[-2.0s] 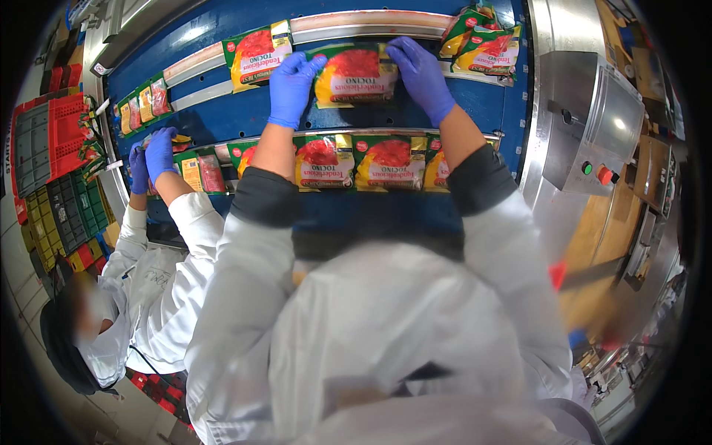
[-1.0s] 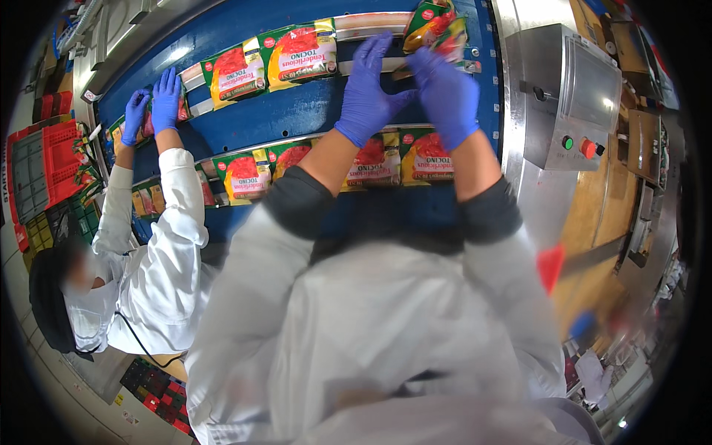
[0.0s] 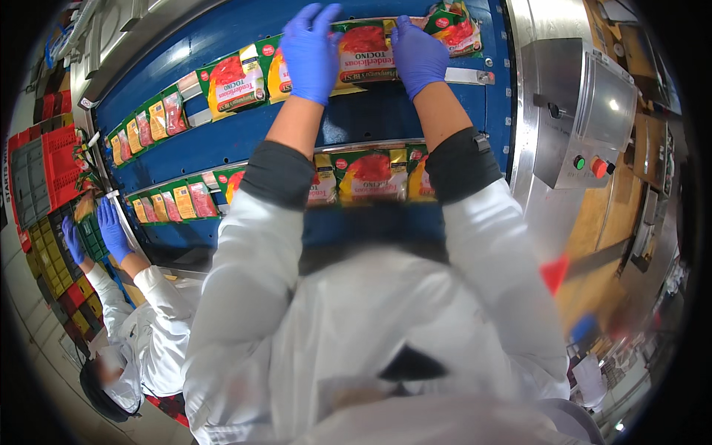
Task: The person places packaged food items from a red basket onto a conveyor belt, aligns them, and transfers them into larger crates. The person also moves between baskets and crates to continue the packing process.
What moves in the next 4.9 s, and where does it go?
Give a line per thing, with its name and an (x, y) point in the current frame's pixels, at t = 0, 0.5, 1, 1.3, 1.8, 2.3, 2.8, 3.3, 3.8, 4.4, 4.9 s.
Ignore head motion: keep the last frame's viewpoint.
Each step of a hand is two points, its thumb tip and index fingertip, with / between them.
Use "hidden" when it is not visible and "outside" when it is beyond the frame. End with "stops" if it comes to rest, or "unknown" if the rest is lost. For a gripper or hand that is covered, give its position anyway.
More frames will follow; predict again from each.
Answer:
green and red tocino pouch: (456, 30) (444, 39) (449, 95) (443, 87) (445, 50) (450, 51) (450, 51) (450, 51) hidden hidden hidden
left hand: (347, 34)/(336, 14) (404, 55)/(396, 11) (439, 103)/(431, 85) (408, 61)/(399, 63) (458, 46)/(460, 16) (474, 85)/(491, 65) (398, 235)/(416, 233) (430, 281)/(445, 289) (463, 281)/(479, 275) (445, 253)/(463, 247) (470, 273)/(484, 269)
right hand: (400, 31)/(402, 27) (441, 29)/(456, 26) (488, 98)/(493, 81) (478, 65)/(475, 67) (466, 29)/(474, 39) (541, 91)/(558, 90) (557, 144)/(573, 143) (471, 285)/(482, 277) (488, 298)/(507, 299) (499, 276)/(505, 272) (512, 301)/(514, 295)

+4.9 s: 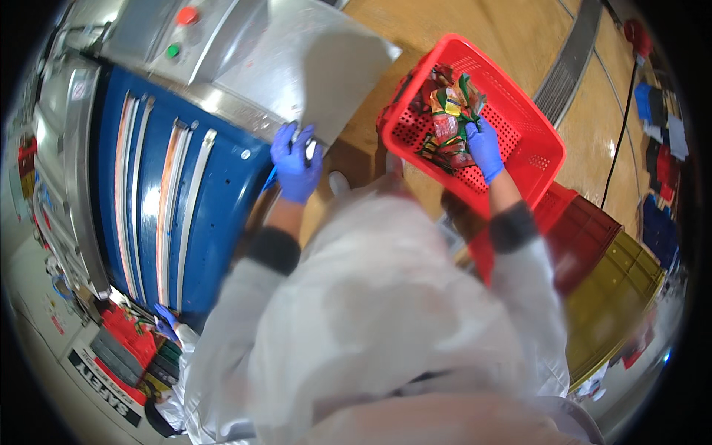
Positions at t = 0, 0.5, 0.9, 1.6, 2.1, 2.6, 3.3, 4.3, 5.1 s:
bunch of tocino pouches: (454, 117) (179, 114) (116, 168) stops
bunch of tocino pouches: (439, 154) hidden hidden (438, 134) (437, 118) (181, 156) (140, 100) (131, 96) (131, 96)
green and red tocino pouch: hidden hidden hidden hidden hidden hidden hidden (197, 123) (164, 132)
left hand: (317, 146)/(310, 127) (240, 195)/(221, 184) (244, 192)/(229, 179) (266, 186)/(263, 164) (278, 175)/(273, 152) (192, 209)/(180, 199) (169, 166)/(148, 162) (203, 132)/(182, 117) (165, 176)/(166, 178)
right hand: (466, 124)/(465, 117) (122, 105)/(128, 103) (252, 43)/(249, 39) (435, 157)/(432, 144) (452, 127)/(445, 120) (219, 139)/(214, 130) (163, 108)/(158, 102) (198, 97)/(203, 82) (169, 145)/(170, 140)

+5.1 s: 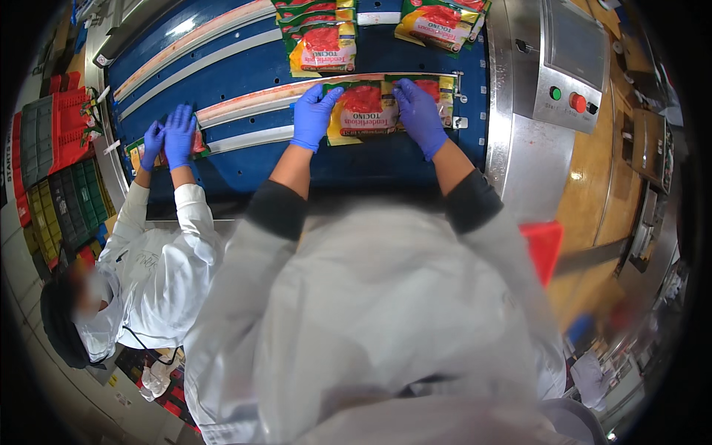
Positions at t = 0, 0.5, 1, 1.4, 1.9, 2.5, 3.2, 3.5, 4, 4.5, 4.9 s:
green and red tocino pouch: hidden (325, 50) (300, 65) (311, 112) (308, 109) stops
green and red tocino pouch: hidden hidden (323, 34) (323, 34) (329, 33) (255, 118) stops
green and red tocino pouch: hidden hidden hidden hidden hidden (316, 25) (337, 19) (274, 47) (228, 128) (227, 125) (218, 126)
green and red tocino pouch: hidden hidden hidden hidden hidden hidden hidden (319, 6) (319, 6) (322, 4) (300, 13)
left hand: (342, 91)/(336, 89) (368, 115)/(371, 92) (288, 71)/(259, 51) (280, 97)/(277, 97) (316, 114)/(314, 89) (235, 103)/(231, 109) (261, 98)/(242, 71) (258, 70)/(227, 49) (209, 116)/(203, 118) (224, 98)/(204, 82) (281, 23)/(268, 6)
right hand: (397, 91)/(397, 83) (382, 74)/(395, 68) (336, 73)/(325, 62) (332, 87)/(337, 84) (365, 22)/(378, 17) (275, 95)/(278, 89) (369, 5)/outside (305, 37)/(303, 27) (246, 110)/(251, 109) (300, 12)/outside (331, 0)/outside

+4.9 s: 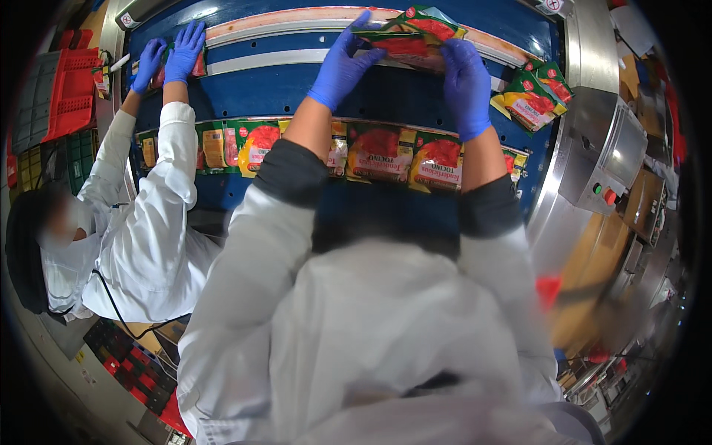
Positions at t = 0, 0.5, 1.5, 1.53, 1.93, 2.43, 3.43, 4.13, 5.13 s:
green and red tocino pouch: (406, 48) (331, 36) (325, 31) stops
green and red tocino pouch: hidden (435, 39) (420, 77) (421, 77) (408, 78) (404, 41) stops
green and red tocino pouch: hidden hidden (529, 104) (529, 104) (529, 104) (529, 104) (493, 115) (472, 54) (482, 50)
green and red tocino pouch: hidden hidden hidden hidden hidden hidden (544, 95) (544, 95) (541, 200)
left hand: (379, 50)/(363, 21) (314, 16)/(291, 19) (417, 92)/(412, 73) (418, 92)/(413, 74) (387, 46)/(380, 50) (394, 19)/(394, 2) (474, 123)/(470, 100) (440, 28)/(433, 13) (516, 56)/(516, 43)
right hand: (446, 48)/(447, 41) (363, 20)/(372, 21) (460, 79)/(469, 65) (458, 80)/(462, 66) (450, 56)/(444, 52) (437, 24)/(444, 23) (516, 119)/(532, 103) (485, 45)/(486, 44) (571, 209)/(567, 209)

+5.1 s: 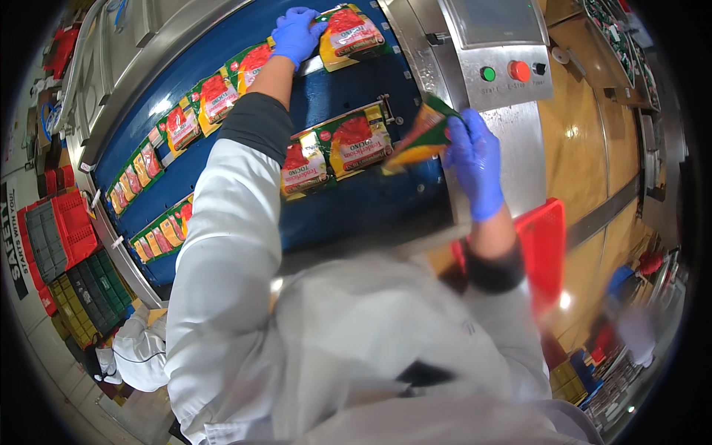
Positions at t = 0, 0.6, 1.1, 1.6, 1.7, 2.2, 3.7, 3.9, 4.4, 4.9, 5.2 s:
green and red tocino pouch: (423, 136) (498, 142) stops
green and red tocino pouch: (350, 36) (346, 95) (336, 82) (310, 53) (313, 52) (316, 47) hidden hidden hidden hidden hidden
bunch of tocino pouches: hidden hidden hidden hidden hidden hidden (516, 226) (511, 222) (514, 231) (505, 251) (397, 153)
left hand: (322, 24)/(318, 13) (342, 61)/(350, 59) (307, 77)/(305, 69) (282, 37)/(270, 33) (298, 35)/(290, 20) (298, 36)/(297, 15) (452, 271)/(462, 262) (446, 273)/(454, 264) (451, 269)/(462, 260) (447, 274)/(457, 265) (369, 269)/(369, 264)
right hand: (447, 121)/(447, 125) (380, 78)/(376, 58) (356, 48)/(347, 50) (331, 17)/(338, 15) (332, 17)/(340, 13) (345, 31)/(352, 10) (506, 241)/(528, 238) (512, 235)/(528, 232) (526, 243)/(526, 239) (524, 283)/(518, 274) (448, 219)/(446, 190)

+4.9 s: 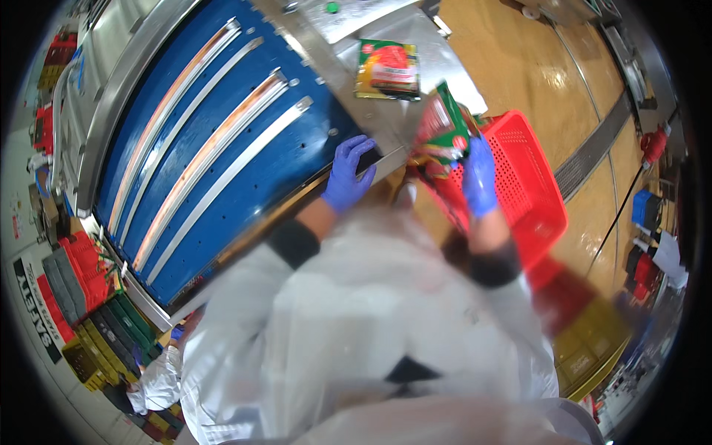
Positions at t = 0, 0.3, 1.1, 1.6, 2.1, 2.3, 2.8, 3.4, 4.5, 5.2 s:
green and red tocino pouch: (388, 70) (388, 70) (361, 71) (262, 108) (270, 117) (269, 112) (258, 114) stops
bunch of tocino pouches: (443, 131) (264, 52) (237, 62) stops
green and red tocino pouch: hidden hidden hidden hidden (255, 74) (255, 74) (258, 87) (223, 166) (233, 155) (243, 145)
left hand: (368, 166)/(367, 142) (268, 171)/(256, 153) (290, 137)/(275, 110) (269, 127)/(261, 110) (249, 116)/(246, 117) (259, 115)/(248, 101) (255, 115)/(219, 106) (226, 182)/(219, 178) (218, 173)/(212, 163) (240, 145)/(219, 129)
right hand: (469, 137)/(456, 131) (265, 38)/(271, 30) (364, 74)/(370, 68) (277, 100)/(276, 88) (280, 85)/(284, 83) (281, 83)/(287, 74) (264, 63)/(261, 60) (218, 148)/(217, 142) (231, 138)/(230, 138) (238, 114)/(244, 103)

